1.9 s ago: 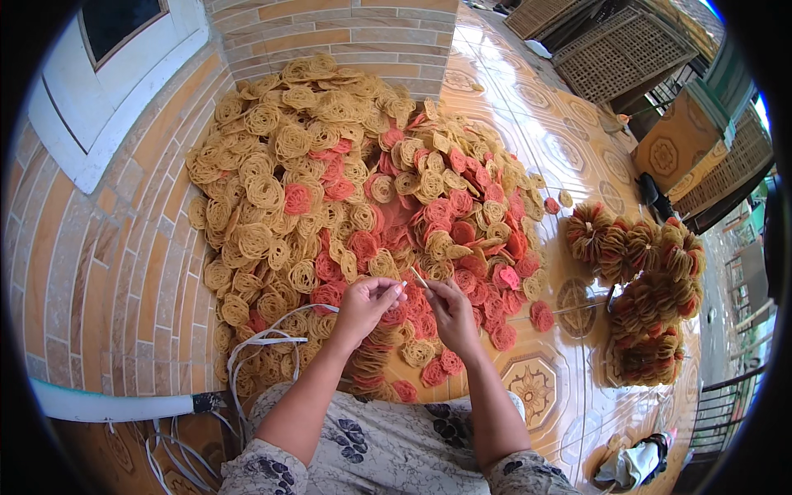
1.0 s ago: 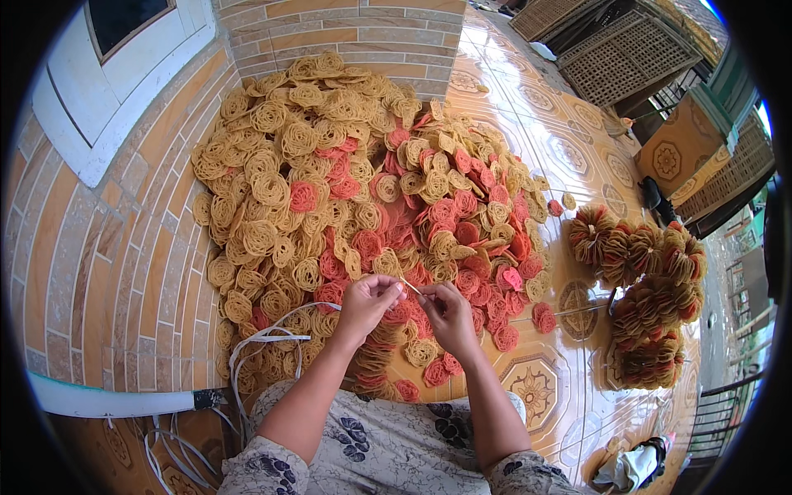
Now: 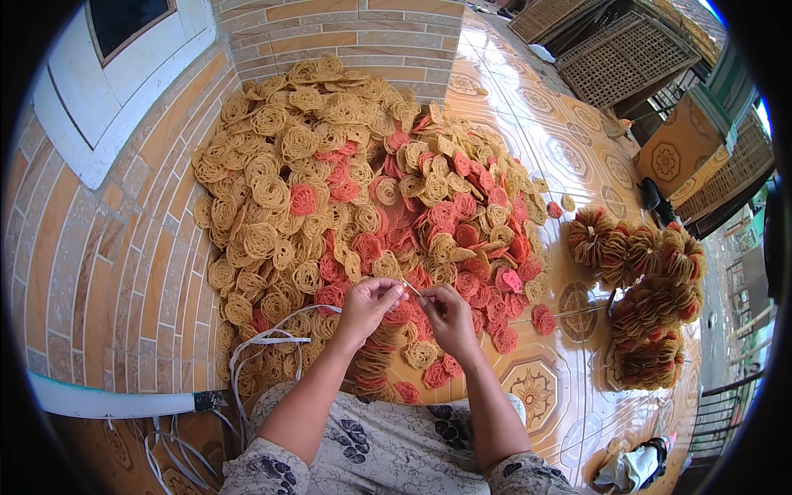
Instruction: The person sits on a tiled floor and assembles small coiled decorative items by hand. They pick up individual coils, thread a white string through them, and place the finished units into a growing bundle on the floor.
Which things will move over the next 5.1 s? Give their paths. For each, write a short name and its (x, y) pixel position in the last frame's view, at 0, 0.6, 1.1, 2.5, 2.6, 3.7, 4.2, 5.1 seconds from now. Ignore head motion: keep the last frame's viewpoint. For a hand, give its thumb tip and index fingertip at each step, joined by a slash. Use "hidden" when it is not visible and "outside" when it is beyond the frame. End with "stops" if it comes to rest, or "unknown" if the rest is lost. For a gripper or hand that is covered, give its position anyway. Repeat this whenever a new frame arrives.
thin bamboo needle: (413, 288) (413, 291) (412, 296) (347, 314) (344, 315) (380, 302) (393, 296) (387, 290)
white string: (312, 307) (312, 307) (314, 307) (298, 312) (297, 312) (297, 317) stops
tan coil: hidden hidden hidden hidden hidden (385, 291) (381, 307) (376, 302)
tan coil: hidden hidden hidden hidden hidden hidden (446, 276) (382, 295)
left hand: (398, 288)/(403, 285) (399, 287)/(403, 284) (404, 292)/(405, 290) (345, 319)/(350, 326) (337, 322)/(342, 327) (374, 309)/(375, 307) (374, 317)/(375, 315) (373, 310)/(371, 309)
right hand: (421, 300)/(422, 297) (419, 303)/(421, 298) (425, 305)/(419, 296) (439, 302)/(437, 285) (426, 320)/(426, 301) (405, 298)/(419, 281) (436, 282)/(447, 267) (405, 309)/(402, 286)

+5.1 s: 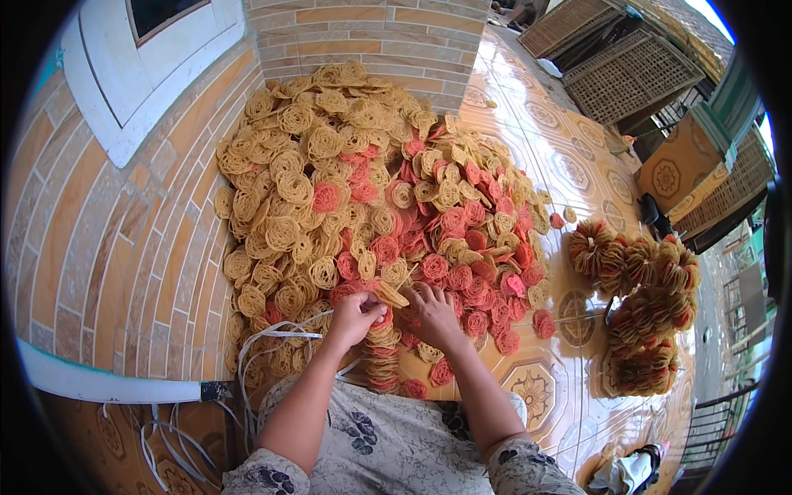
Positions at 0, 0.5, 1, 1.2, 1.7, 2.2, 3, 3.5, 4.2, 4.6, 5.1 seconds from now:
thin bamboo needle: (398, 288) (409, 294) (409, 292) (409, 292) (405, 283) (401, 286) (382, 289) (378, 276) (372, 270) (385, 276) (387, 278)
white string: (309, 317) (311, 317) (311, 317) (311, 317) (310, 318) (308, 321) (298, 326) stops
tan coil: hidden (427, 274) (426, 272) (426, 272) (398, 286) hidden hidden hidden hidden hidden hidden
tan coil: hidden hidden hidden hidden hidden (420, 264) (384, 286) hidden hidden hidden hidden
tan coil: hidden hidden hidden hidden hidden hidden hidden (386, 262) (371, 271) hidden hidden
left hand: (384, 307)/(382, 306) (389, 315)/(387, 316) (390, 313)/(388, 314) (390, 313)/(388, 313) (381, 310)/(380, 306) (381, 310)/(379, 309) (367, 310)/(366, 310) (360, 308)/(360, 305) (356, 303)/(356, 302) (365, 306)/(365, 306) (371, 307)/(370, 307)
right hand: (414, 308)/(412, 286) (438, 275)/(434, 264) (445, 270)/(432, 262) (446, 269)/(432, 261) (411, 288)/(408, 264) (432, 262)/(428, 265) (407, 265)/(405, 251) (393, 258)/(396, 260) (401, 259)/(398, 247) (403, 262)/(408, 264) (406, 269)/(413, 272)

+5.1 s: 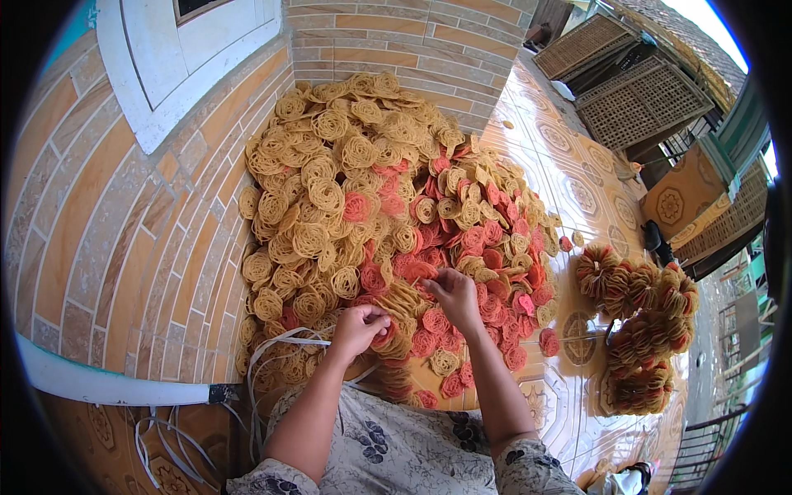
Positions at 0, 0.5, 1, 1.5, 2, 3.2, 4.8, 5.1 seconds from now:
thin bamboo needle: (406, 291) (410, 291) (413, 296) (433, 299) (520, 302) (518, 297) (463, 370) (455, 356)
strand of threaded coils: (394, 364) (394, 364) (394, 364) (396, 365) (433, 353) (421, 336) (395, 394) (425, 400)
white string: (309, 330) (309, 331) (313, 330) (323, 330) (354, 377) (322, 352) (316, 356) (333, 350)
red coil: (420, 272) (411, 292) (418, 291) (443, 295) hidden hidden hidden hidden
red coil: hidden hidden (426, 281) (449, 291) hidden hidden hidden hidden
left hand: (388, 318)/(387, 318) (385, 318)/(384, 319) (396, 320)/(394, 321) (406, 318)/(404, 302) (392, 432)/(372, 436) (303, 359)/(302, 358) (454, 377)/(450, 360) (439, 377)/(433, 369)
right hand: (426, 283)/(432, 286) (433, 287)/(438, 272) (439, 285)/(439, 271) (464, 289)/(471, 283) (511, 298)/(516, 300) (517, 290)/(512, 295) (483, 361)/(483, 363) (485, 332)/(478, 338)

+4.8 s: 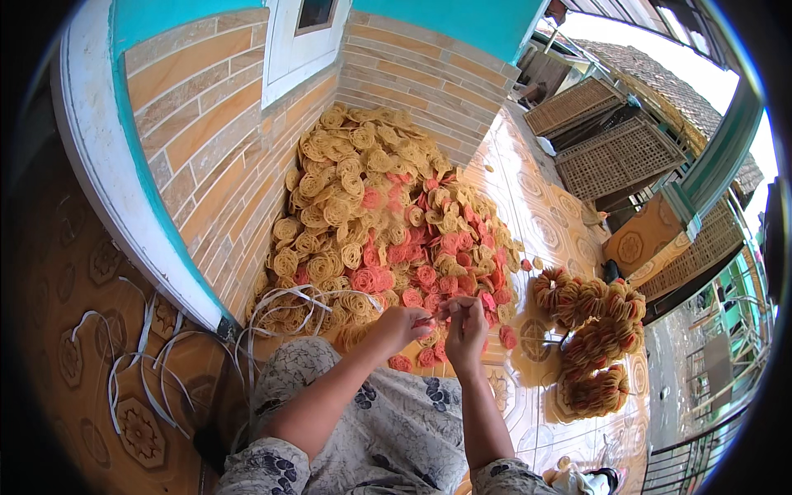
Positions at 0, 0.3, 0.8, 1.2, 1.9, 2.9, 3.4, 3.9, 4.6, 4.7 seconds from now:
thin bamboo needle: (439, 316) (434, 307) (415, 304) (416, 301) (405, 294) stops
strand of threaded coils: (384, 338) (406, 349) (379, 359) stops
tan coil: hidden hidden hidden (430, 287) (415, 280) (399, 301) stops
tan coil: hidden hidden hidden hidden hidden (424, 272) (424, 272) (422, 271) (419, 277) (409, 281)
left hand: (432, 325)/(428, 315) (420, 328)/(414, 325) (408, 317)/(405, 317) (401, 316)/(399, 318) (397, 308)/(396, 311) (401, 307)/(401, 310) (401, 309)/(401, 311) (401, 308)/(400, 310) (398, 306)/(396, 309) (396, 304)/(394, 307)
right hand: (455, 303)/(455, 304) (457, 284)/(452, 291) (431, 332)/(450, 322) (436, 291)/(441, 292) (427, 283)/(429, 278) (432, 270)/(433, 270) (433, 269)/(433, 272) (430, 273)/(430, 272) (435, 267)/(436, 273) (420, 270)/(427, 277)

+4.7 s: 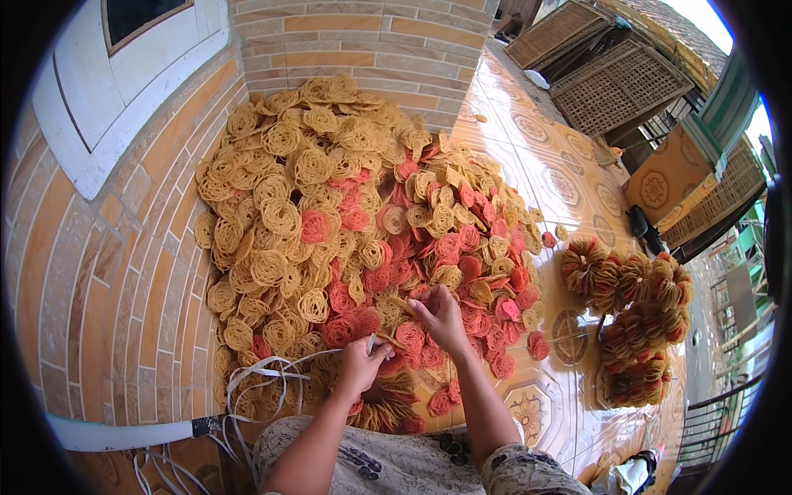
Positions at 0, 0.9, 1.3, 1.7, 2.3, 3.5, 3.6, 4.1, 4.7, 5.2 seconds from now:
tan coil: (401, 314) (400, 336) (398, 335) (397, 336) hidden hidden hidden hidden hidden hidden
tan coil: hidden (438, 284) (417, 299) (410, 314) (409, 339) hidden hidden hidden hidden hidden
tan coil: hidden hidden hidden hidden (434, 304) (407, 334) (407, 334) hidden hidden hidden
tan coil: hidden hidden hidden hidden hidden hidden hidden (418, 298) (405, 330) hidden
right hand: (413, 299)/(425, 302) (451, 290)/(447, 280) (429, 295)/(431, 299) (423, 316)/(421, 308) (444, 286)/(448, 283) (443, 304)/(450, 302) (437, 304)/(444, 299) (431, 299)/(435, 298) (432, 316)/(436, 294) (436, 303)/(445, 299)

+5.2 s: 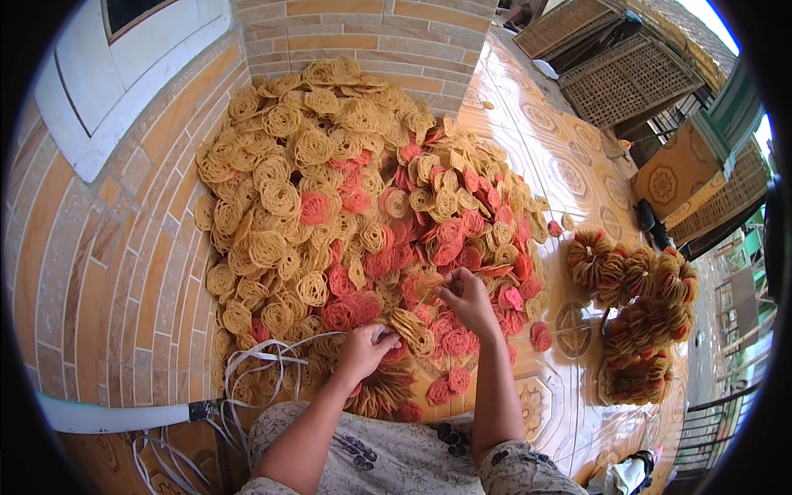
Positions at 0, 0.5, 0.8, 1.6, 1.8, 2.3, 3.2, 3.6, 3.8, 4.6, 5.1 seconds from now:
thin bamboo needle: (415, 308) (415, 303) (416, 305) (410, 301) (411, 301) (415, 304) (403, 296) (407, 296) (405, 296) (412, 308) (570, 363)
strand of threaded coils: (384, 386) (384, 386) (384, 386) (384, 386) (384, 386) (384, 386) (384, 386) (384, 386) (384, 386) (379, 385) (423, 385)
white string: (316, 335) (316, 336) (315, 335) (314, 336) (312, 335) (314, 335) (310, 338) (309, 338) (309, 338) (305, 338) (263, 351)
tan coil: (428, 287) (409, 313) hidden hidden hidden hidden hidden hidden hidden hidden hidden
tan coil: hidden hidden (445, 282) (405, 307) hidden hidden hidden hidden hidden hidden hidden
red coil: hidden hidden hidden hidden (425, 332) (435, 304) (402, 293) (405, 295) (404, 295) (416, 304) hidden
left hand: (397, 334)/(396, 334) (394, 333)/(395, 332) (396, 334)/(395, 334) (390, 331)/(391, 331) (391, 332)/(391, 330) (393, 333)/(394, 332) (381, 328)/(380, 329) (383, 329)/(383, 329) (382, 329)/(382, 329) (376, 319)/(376, 315) (295, 301)/(312, 312)
right hand: (438, 289)/(447, 285) (458, 302)/(447, 283) (455, 280)/(458, 279) (424, 345)/(434, 330) (427, 333)/(437, 326) (442, 300)/(438, 289) (423, 289)/(430, 272) (437, 276)/(438, 279) (437, 279)/(438, 283) (431, 295)/(436, 295) (563, 354)/(564, 359)

